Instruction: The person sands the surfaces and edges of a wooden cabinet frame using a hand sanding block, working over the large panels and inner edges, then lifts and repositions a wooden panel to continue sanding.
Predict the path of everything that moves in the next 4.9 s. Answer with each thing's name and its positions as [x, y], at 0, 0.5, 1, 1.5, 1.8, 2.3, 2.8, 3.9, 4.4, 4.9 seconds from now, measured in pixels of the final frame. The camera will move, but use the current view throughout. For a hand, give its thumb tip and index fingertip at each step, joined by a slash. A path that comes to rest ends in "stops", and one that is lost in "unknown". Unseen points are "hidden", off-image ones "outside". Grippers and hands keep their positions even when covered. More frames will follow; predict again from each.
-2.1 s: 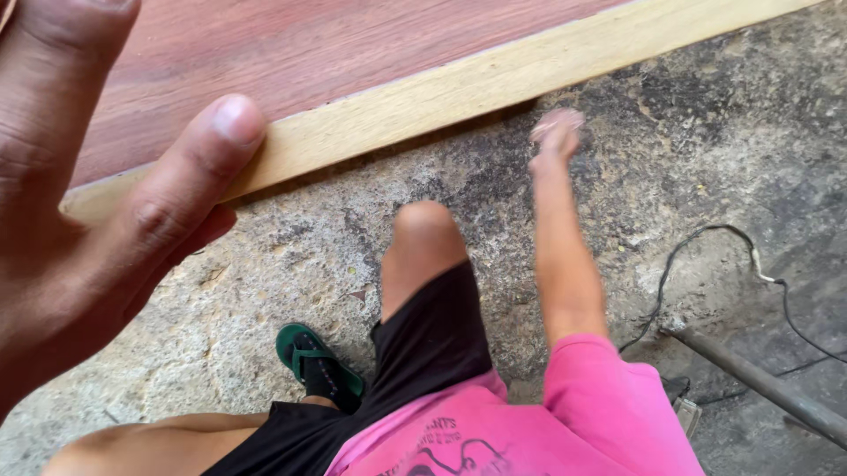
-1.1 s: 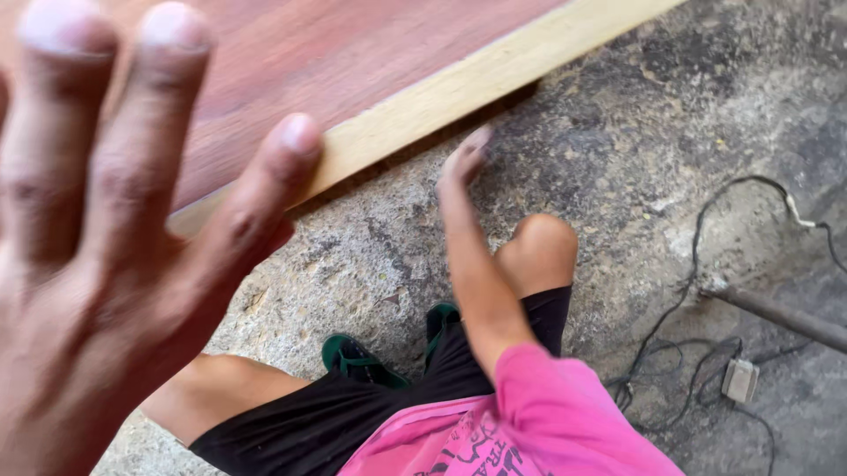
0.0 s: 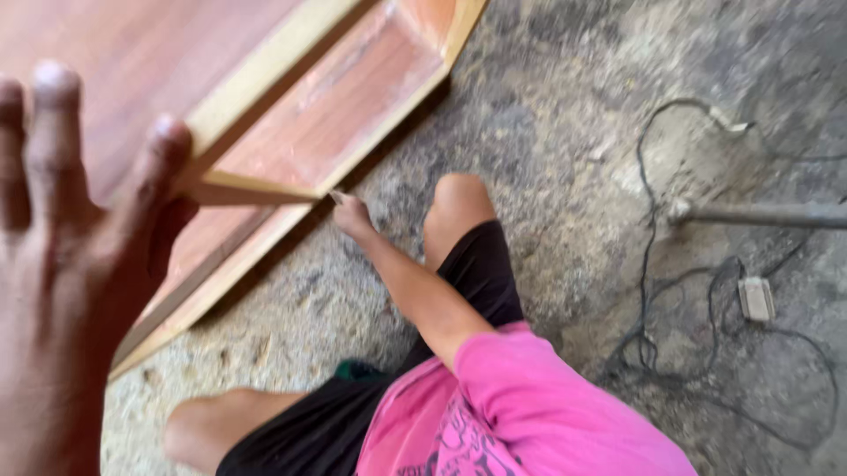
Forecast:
folded reddish-brown sandpaper: [337, 197] outside outside [213, 132] outside [451, 122] [492, 93] outside outside outside
left hand: [182, 219]/[168, 132] [179, 160]/[138, 63] [188, 157]/[122, 47] [121, 168]/[13, 52] [136, 175]/[11, 46] [181, 187]/[70, 63] [242, 233]/[159, 118] outside outside outside
right hand: [339, 196]/[332, 185] outside outside [228, 158]/[196, 126] outside [459, 105]/[441, 105] [491, 114]/[479, 92] outside/[788, 1] outside/[795, 179] outside

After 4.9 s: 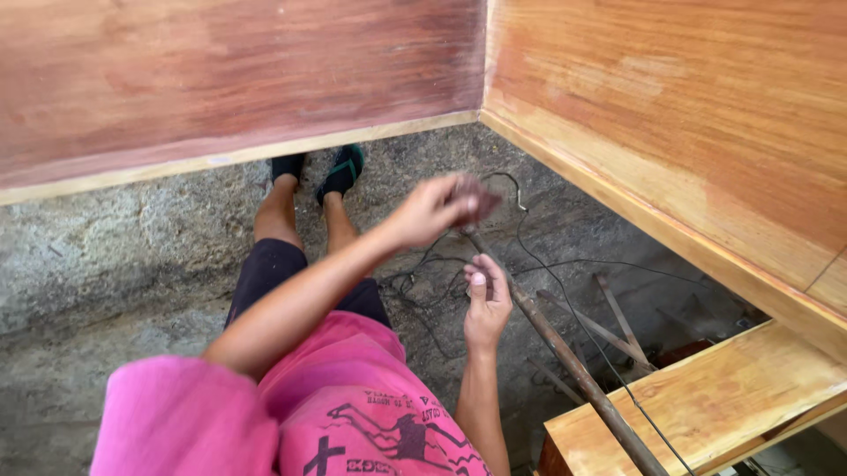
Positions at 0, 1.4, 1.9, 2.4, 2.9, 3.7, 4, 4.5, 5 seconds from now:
folded reddish-brown sandpaper: [476, 202] [521, 137] [698, 220] outside hidden hidden [583, 278] [496, 301] [526, 441]
left hand: [476, 201]/[476, 193] [529, 141]/[544, 137] [682, 238]/[726, 231] [808, 262]/outside unknown
right hand: [475, 273]/[479, 256] [467, 285]/[467, 270] [501, 301]/[502, 282] [469, 292]/[472, 274] [519, 270]/[522, 250] [592, 271]/[593, 247] [605, 334]/[603, 270] [499, 354]/[512, 291] [511, 458]/[532, 449]

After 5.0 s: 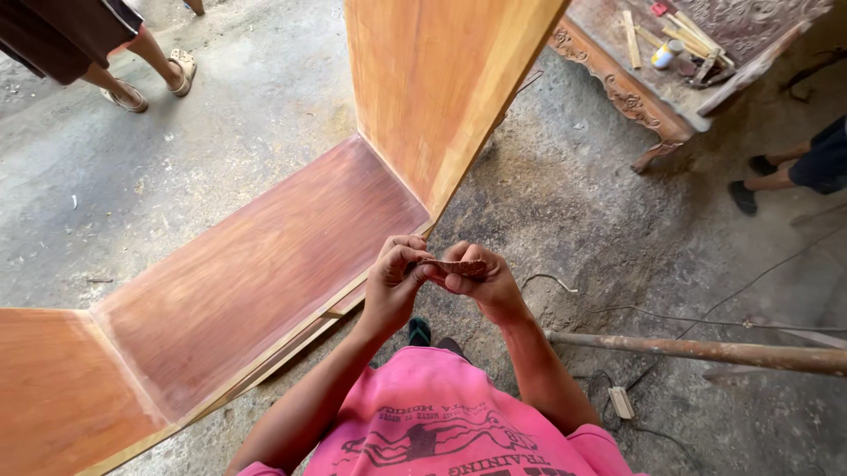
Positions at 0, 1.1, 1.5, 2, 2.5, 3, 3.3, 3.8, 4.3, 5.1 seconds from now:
folded reddish-brown sandpaper: [453, 267] [414, 251] [437, 226] outside outside [532, 49] [411, 231] [472, 254] [465, 148] outside
left hand: [430, 267]/[427, 262] [389, 269]/[386, 263] [398, 271]/[395, 251] [369, 294]/[366, 279] [330, 296]/[327, 285] [371, 311]/[369, 295] [368, 308]/[361, 285] [477, 266]/[472, 247] [479, 148]/[471, 120] [543, 6]/outside
right hand: [454, 280]/[465, 274] [425, 270]/[422, 248] [437, 247]/[426, 222] outside outside [545, 67]/[549, 40] [427, 231]/[423, 228] [486, 241]/[467, 255] [533, 187]/[510, 194] [522, 176]/[513, 184]

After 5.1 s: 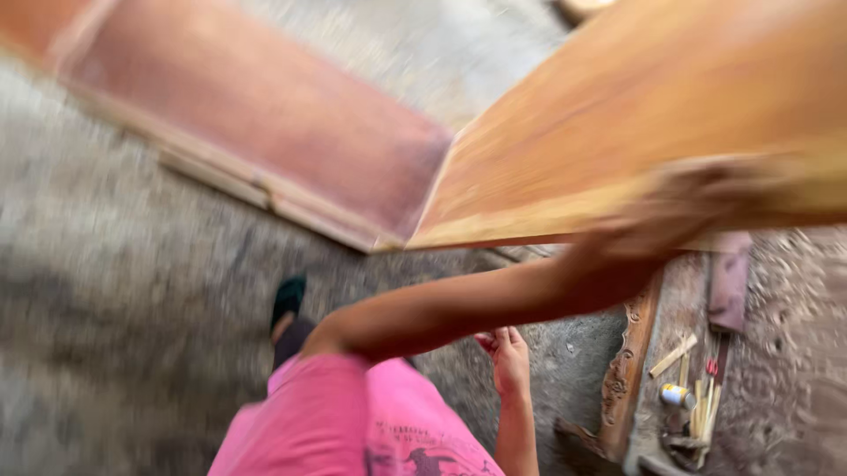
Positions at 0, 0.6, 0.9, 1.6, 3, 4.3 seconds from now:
folded reddish-brown sandpaper: [741, 185] [536, 250] [466, 255] [435, 249] [707, 171] [440, 284]
left hand: [681, 233]/[719, 199] [512, 267]/[519, 249] [459, 269]/[459, 251] [431, 255]/[431, 244] [731, 191]/[810, 174] [425, 262]/[442, 256]
right hand: [498, 316]/[485, 311] [463, 355]/[453, 359] [460, 372]/[449, 376] [475, 374]/[463, 378] [507, 318]/[494, 311] [479, 320]/[465, 297]

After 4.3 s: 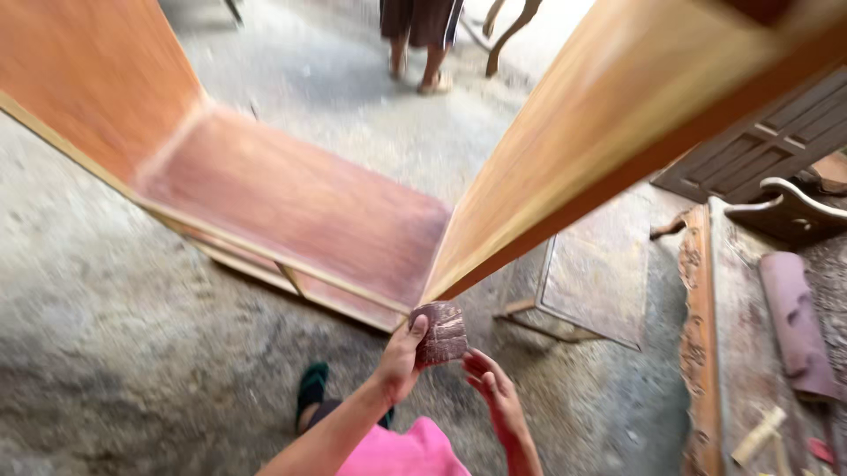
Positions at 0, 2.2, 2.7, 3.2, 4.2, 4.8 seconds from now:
folded reddish-brown sandpaper: [439, 333] [459, 422] [451, 364] [514, 352] [518, 348] [404, 380]
left hand: [421, 311]/[440, 306] [267, 115]/[216, 58] [456, 370]/[452, 345] [529, 349]/[519, 348] [528, 339]/[514, 337] [407, 378]/[397, 382]
right hand: [485, 372]/[472, 351] [444, 399]/[446, 402] [459, 354]/[448, 354] [517, 352]/[505, 350] [531, 339]/[512, 331] [409, 383]/[403, 388]

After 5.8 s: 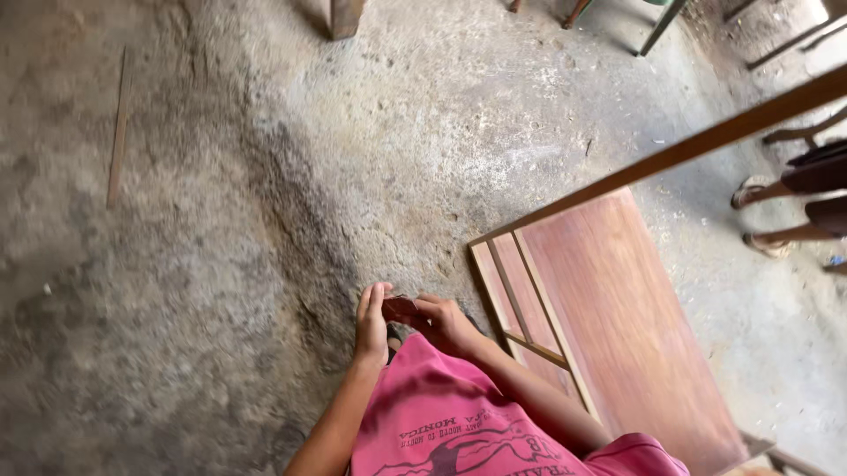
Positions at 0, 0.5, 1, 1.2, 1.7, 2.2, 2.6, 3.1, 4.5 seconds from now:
folded reddish-brown sandpaper: [400, 309] [404, 138] [427, 12] outside outside outside outside outside outside
left hand: [380, 288]/[390, 287] [390, 118]/[399, 124] outside outside outside outside outside outside outside
right hand: [411, 318]/[406, 311] [406, 140]/[403, 137] [485, 19]/[486, 16] outside outside outside outside outside outside

